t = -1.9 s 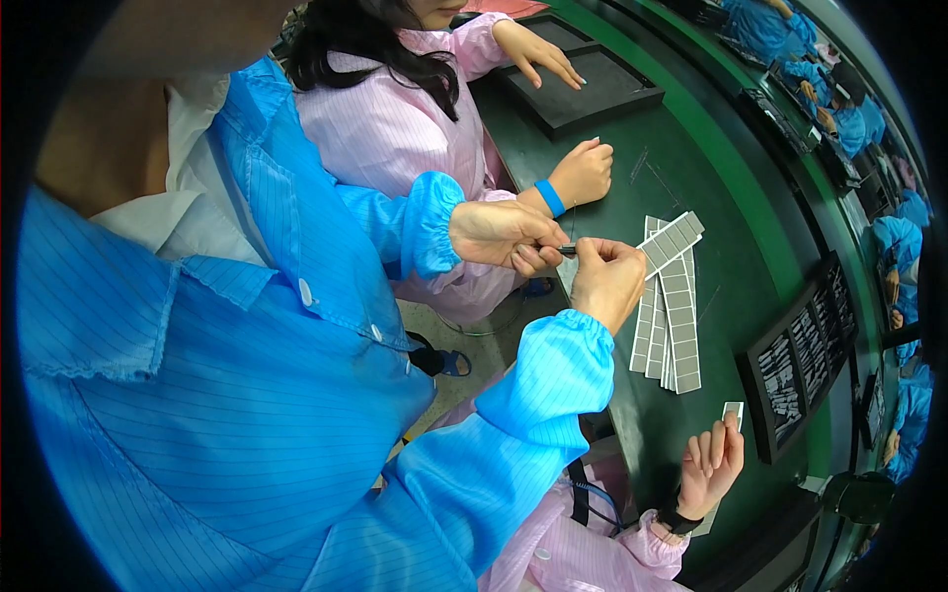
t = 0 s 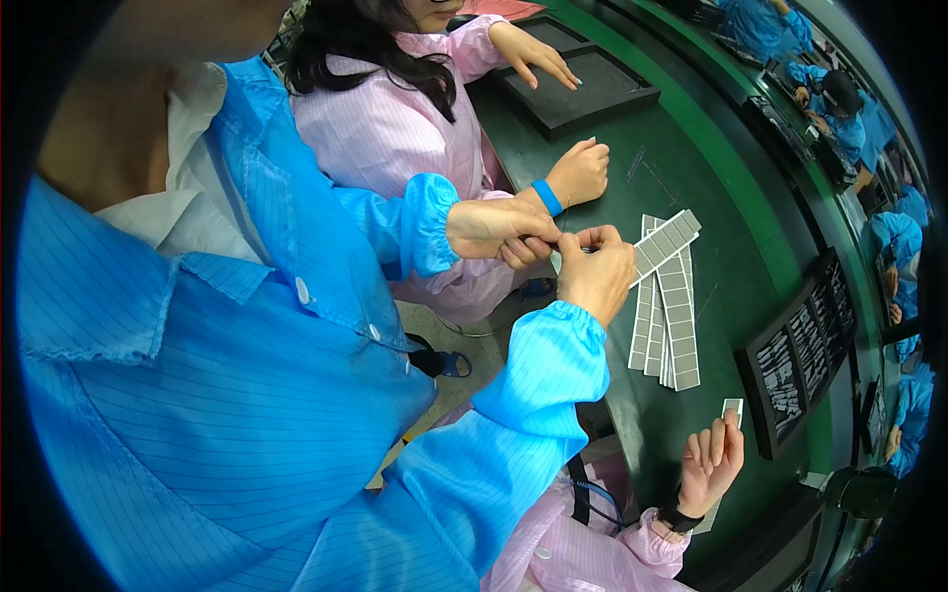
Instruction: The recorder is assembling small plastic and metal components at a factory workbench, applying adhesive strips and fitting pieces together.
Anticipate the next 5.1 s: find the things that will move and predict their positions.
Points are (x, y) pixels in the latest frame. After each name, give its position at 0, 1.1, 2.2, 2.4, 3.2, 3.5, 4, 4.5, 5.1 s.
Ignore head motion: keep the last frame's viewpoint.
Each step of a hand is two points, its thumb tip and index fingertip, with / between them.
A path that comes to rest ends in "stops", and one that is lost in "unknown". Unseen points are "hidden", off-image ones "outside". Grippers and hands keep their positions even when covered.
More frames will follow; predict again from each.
left hand: (572, 268)/(589, 261) (557, 238)/(571, 240) (620, 294)/(642, 285) (553, 373)/(573, 371) (580, 394)/(593, 402) (628, 391)/(635, 399) (704, 420)/(702, 432) (718, 434)/(715, 449) (699, 438)/(699, 451)
right hand: (734, 420)/(729, 419) (734, 421)/(730, 421) (734, 420)/(730, 421) (730, 421)/(726, 422) (751, 466)/(743, 469) (770, 504)/(760, 502) (773, 509)/(771, 497) (772, 459)/(783, 452) (760, 430)/(774, 428)

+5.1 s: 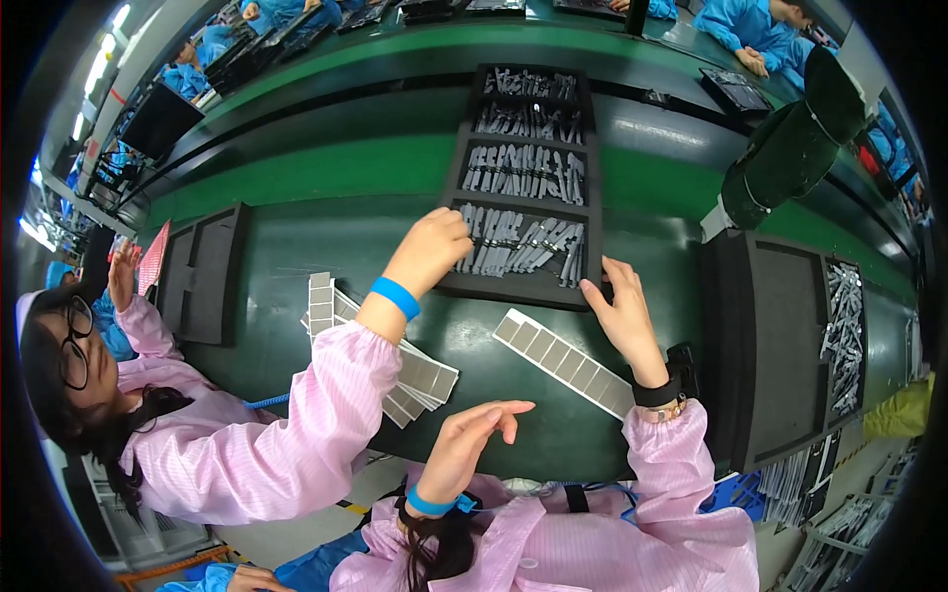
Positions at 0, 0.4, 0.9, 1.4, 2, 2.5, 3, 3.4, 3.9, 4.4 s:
black two-compartment foam tray with one empty section and loose gray parts: (801, 343) (801, 343) (801, 343) (801, 343) (801, 343) (820, 349) (779, 372) (740, 328) (660, 351) (585, 357)
left hand: (497, 413)/(525, 407) (472, 415)/(504, 409) (462, 410)/(495, 403) (454, 415)/(487, 405) (466, 405)/(493, 400) (535, 434)/(562, 432) (718, 426)/(713, 378) (704, 398)/(703, 335) (601, 421)/(613, 360) (463, 422)/(478, 373)
right hand: (585, 285)/(603, 256) (584, 297)/(591, 273) (586, 339)/(589, 315) (574, 369)/(583, 328) (719, 424)/(759, 406) (755, 427)/(774, 429) (696, 453)/(723, 453) (648, 470)/(672, 437) (653, 466)/(676, 430) (690, 433)/(716, 400)

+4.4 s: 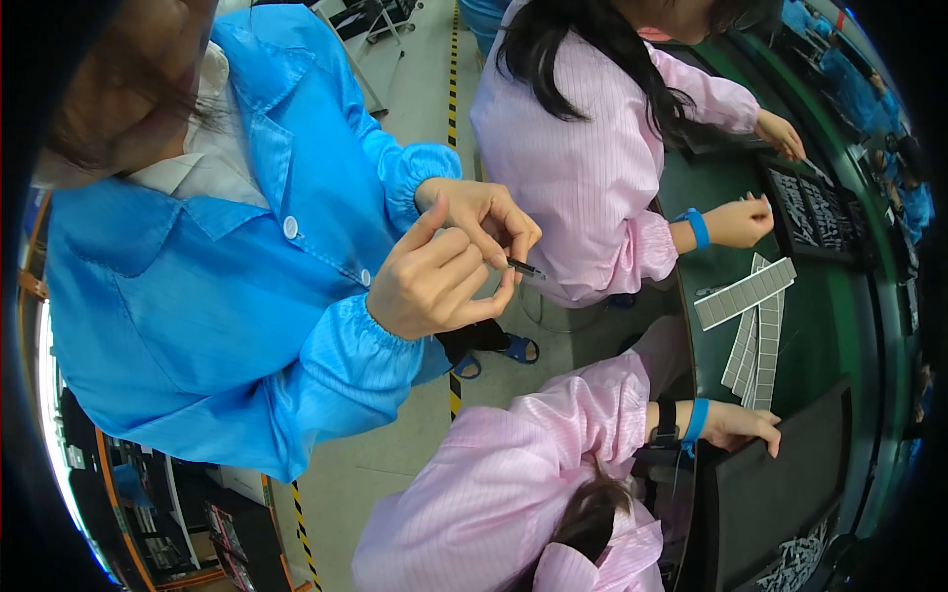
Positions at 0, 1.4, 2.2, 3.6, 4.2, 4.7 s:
black two-compartment foam tray with one empty section and loose gray parts: (782, 506) (834, 468) (832, 433) (833, 415) (847, 441) (860, 443)
left hand: (772, 456)/(786, 446) (776, 358)/(805, 412) (763, 501)/(775, 468) (734, 459)/(761, 402) (783, 422)/(791, 405) (779, 416)/(784, 412)
right hand: outside outside (749, 559)/(766, 559) (763, 549)/(769, 537) (777, 550)/(777, 545) (809, 530)/(808, 524)

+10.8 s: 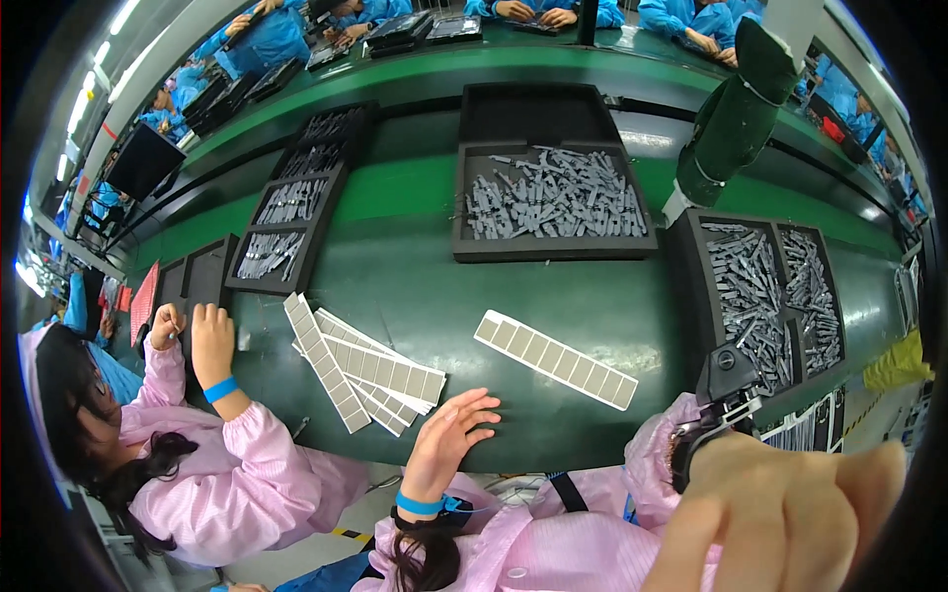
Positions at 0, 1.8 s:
left hand: (455, 410)/(484, 393) (490, 204)/(492, 195)

